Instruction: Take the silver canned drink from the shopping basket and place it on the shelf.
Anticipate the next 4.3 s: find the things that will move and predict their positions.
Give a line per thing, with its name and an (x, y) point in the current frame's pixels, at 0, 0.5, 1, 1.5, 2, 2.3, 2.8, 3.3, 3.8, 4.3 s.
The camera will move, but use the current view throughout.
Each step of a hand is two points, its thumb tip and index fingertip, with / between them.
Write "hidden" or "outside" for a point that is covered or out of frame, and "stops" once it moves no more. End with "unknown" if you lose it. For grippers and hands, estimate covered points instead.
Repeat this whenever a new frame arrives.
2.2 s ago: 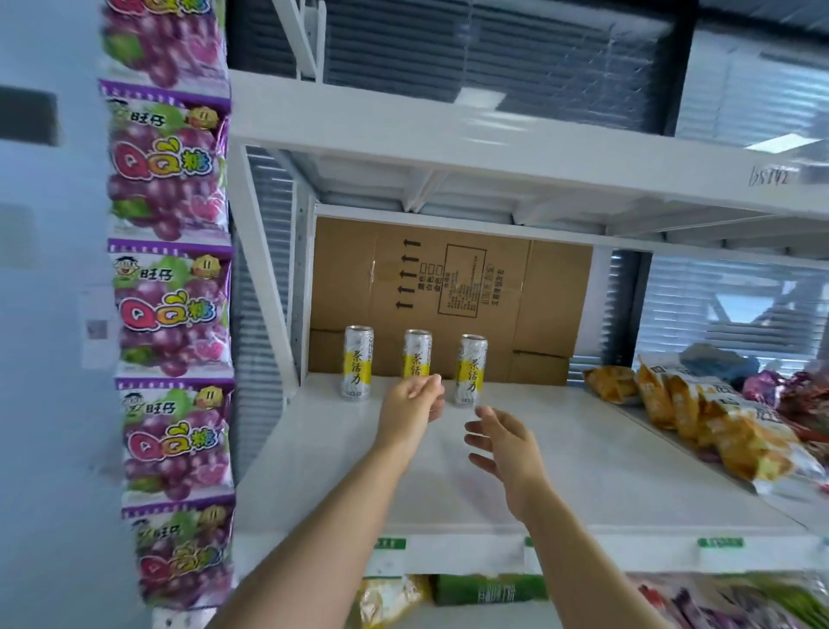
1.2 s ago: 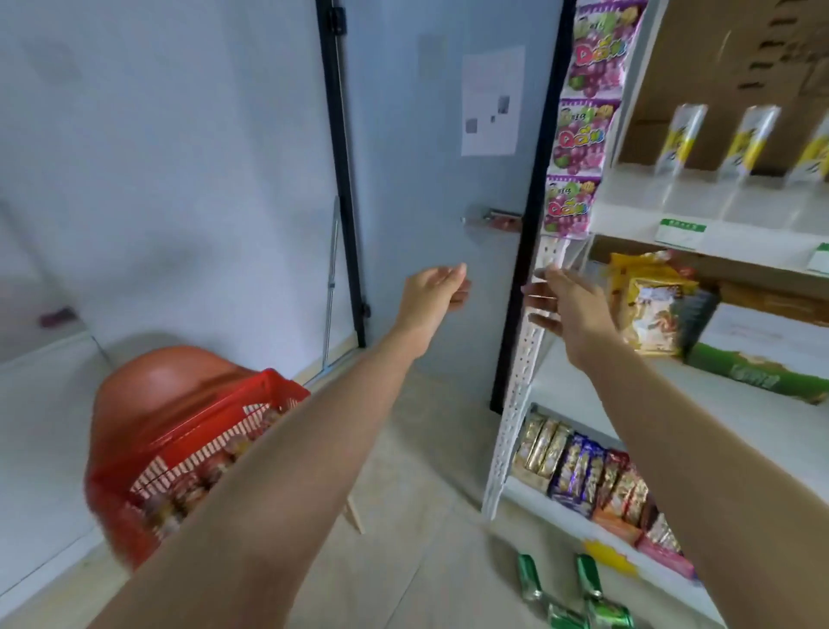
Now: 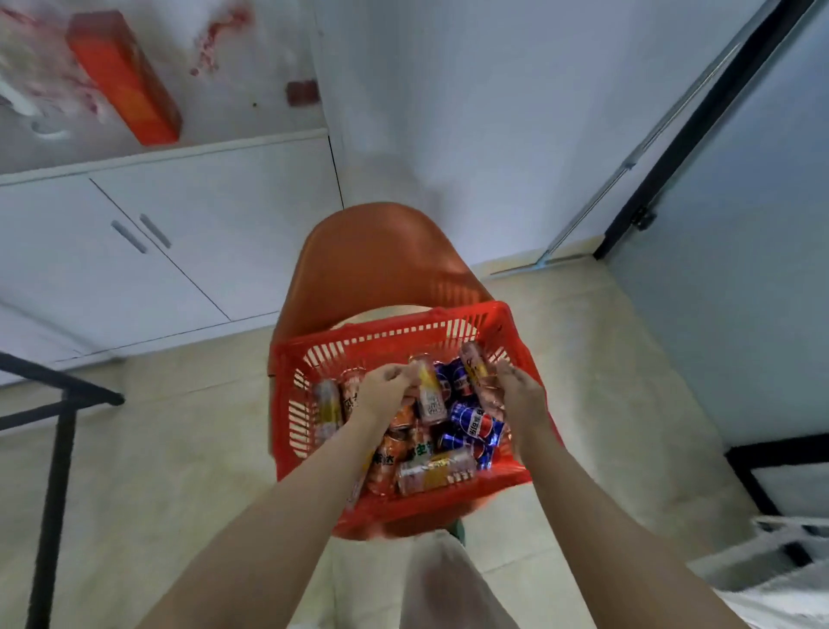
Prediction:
silver can with yellow band: (478, 370) (478, 370) (479, 376) (476, 351) (497, 342) (742, 482) hidden hidden hidden hidden
left hand: (417, 364)/(422, 377) (472, 353)/(473, 364) (484, 355)/(483, 370) (480, 334)/(468, 328) (462, 307)/(463, 296) (718, 483)/(677, 419) unknown
right hand: (498, 362)/(483, 373) (488, 368)/(491, 368) (496, 376)/(500, 373) (500, 361)/(497, 361) (559, 354)/(539, 362) outside unknown

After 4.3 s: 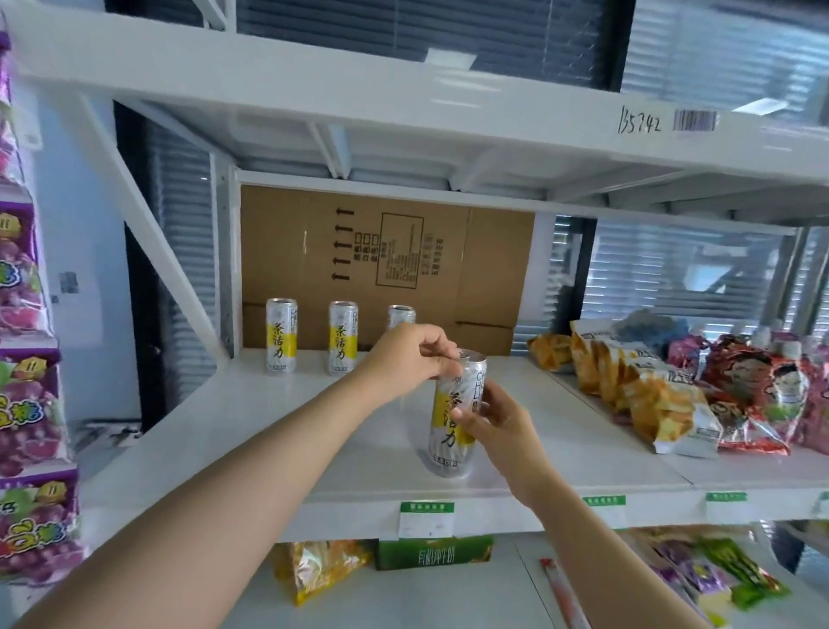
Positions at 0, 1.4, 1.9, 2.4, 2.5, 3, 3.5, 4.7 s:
silver can with yellow band: (456, 412) (452, 347) (453, 347) (454, 346) (454, 347) (451, 341) stops
left hand: (459, 370)/(455, 361) (461, 321)/(454, 320) (459, 319)/(456, 318) (457, 308)/(446, 301) (444, 306)/(434, 304) (317, 320)/(320, 323) outside unknown
right hand: (449, 413)/(456, 383) (446, 369)/(453, 351) (447, 368)/(450, 357) (452, 363)/(458, 356) (461, 349)/(475, 345) (402, 299)/(395, 310) outside unknown

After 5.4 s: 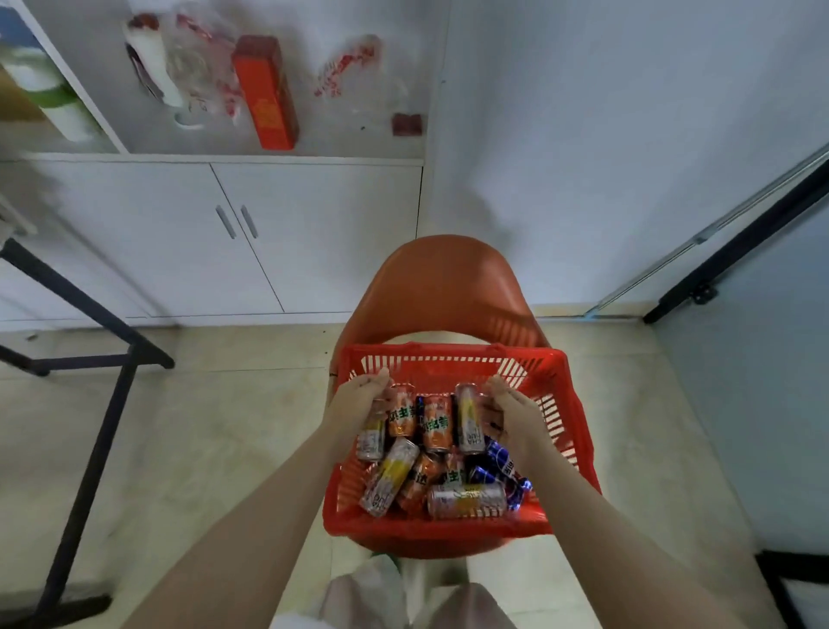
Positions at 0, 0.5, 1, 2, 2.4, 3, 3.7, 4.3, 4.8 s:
silver can with yellow band: (469, 418) (469, 418) (463, 415) (501, 355) (708, 369) hidden hidden hidden hidden
left hand: (389, 372)/(398, 388) (407, 399)/(414, 412) (439, 410)/(446, 424) (480, 370)/(472, 369) (669, 370)/(642, 373) unknown
right hand: (490, 379)/(476, 396) (479, 399)/(482, 407) (454, 409)/(461, 415) (520, 340)/(501, 361) (816, 378)/(766, 378) unknown

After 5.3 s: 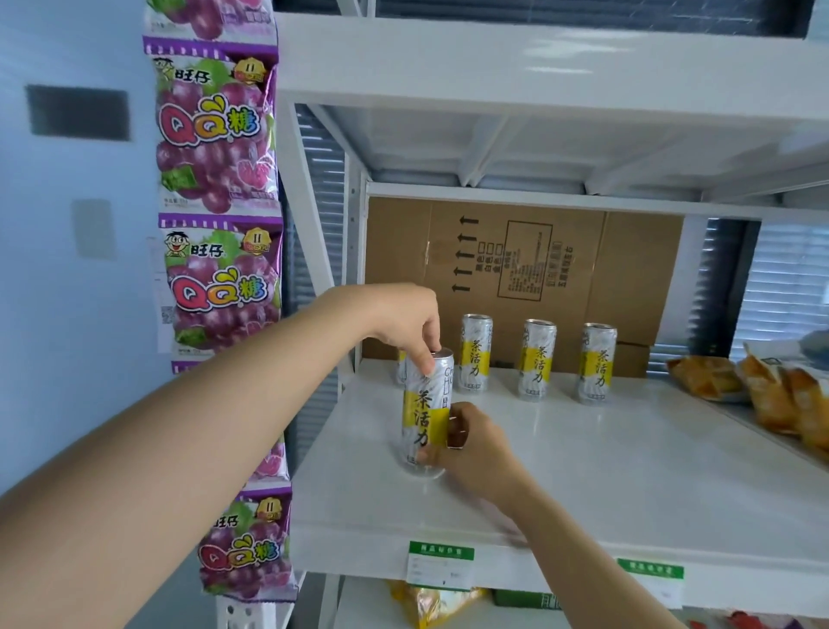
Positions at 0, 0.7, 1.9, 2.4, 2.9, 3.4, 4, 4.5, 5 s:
silver can with yellow band: (425, 411) (409, 372) (412, 363) (410, 352) stops
left hand: (436, 372)/(440, 353) (413, 340)/(415, 323) (419, 316)/(411, 302) (405, 333)/(407, 335) (403, 437)/(417, 432) outside unknown
right hand: (413, 452)/(436, 414) (407, 394)/(420, 376) (415, 380)/(423, 379) (476, 362)/(464, 372) (491, 461)/(479, 467) outside unknown

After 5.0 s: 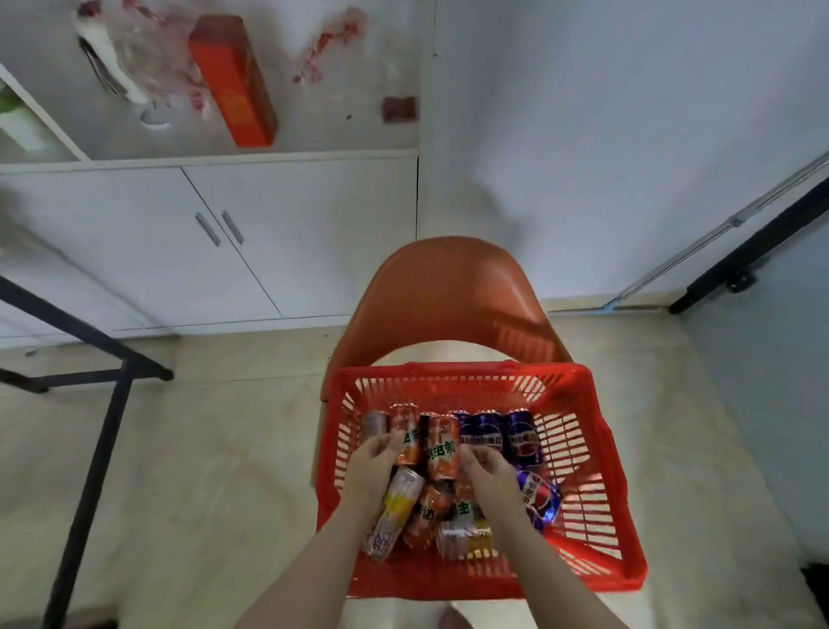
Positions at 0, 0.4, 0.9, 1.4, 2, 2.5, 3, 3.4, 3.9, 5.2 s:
silver can with yellow band: (394, 514) (400, 496) (408, 479) (425, 439) (562, 602) hidden hidden hidden hidden hidden
left hand: (407, 434)/(407, 442) (374, 479)/(380, 502) (387, 475)/(380, 488) (398, 429)/(390, 427) (493, 497)/(494, 431) unknown
right hand: (459, 447)/(457, 453) (403, 473)/(415, 465) (415, 445)/(429, 464) (471, 430)/(463, 440) (706, 617)/(624, 584) unknown

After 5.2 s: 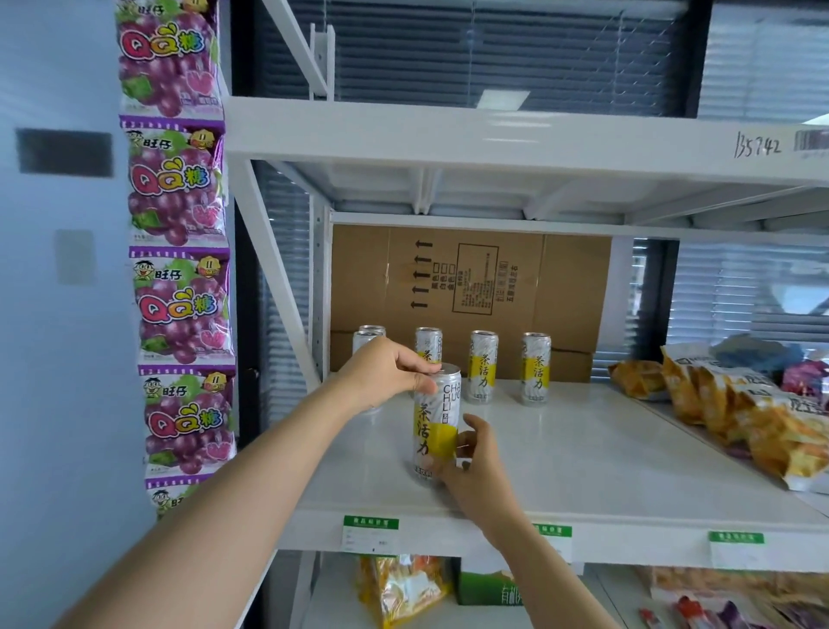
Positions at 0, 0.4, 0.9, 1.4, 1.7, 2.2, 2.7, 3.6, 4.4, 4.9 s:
silver can with yellow band: (435, 423) (433, 418) (426, 394) (423, 375) (429, 374) (429, 373) (430, 373) (431, 379) (431, 379) hidden
left hand: (439, 388)/(440, 367) (443, 388)/(440, 371) (428, 367)/(430, 350) (424, 349)/(426, 335) (428, 347)/(432, 335) (425, 346)/(430, 348) (431, 354)/(428, 328) (378, 409)/(381, 416) unknown
right hand: (421, 454)/(459, 414) (409, 453)/(438, 436) (411, 420)/(431, 409) (412, 402)/(428, 386) (420, 396)/(439, 387) (435, 396)/(438, 396) (442, 390)/(440, 397) (451, 416)/(439, 430) outside unknown

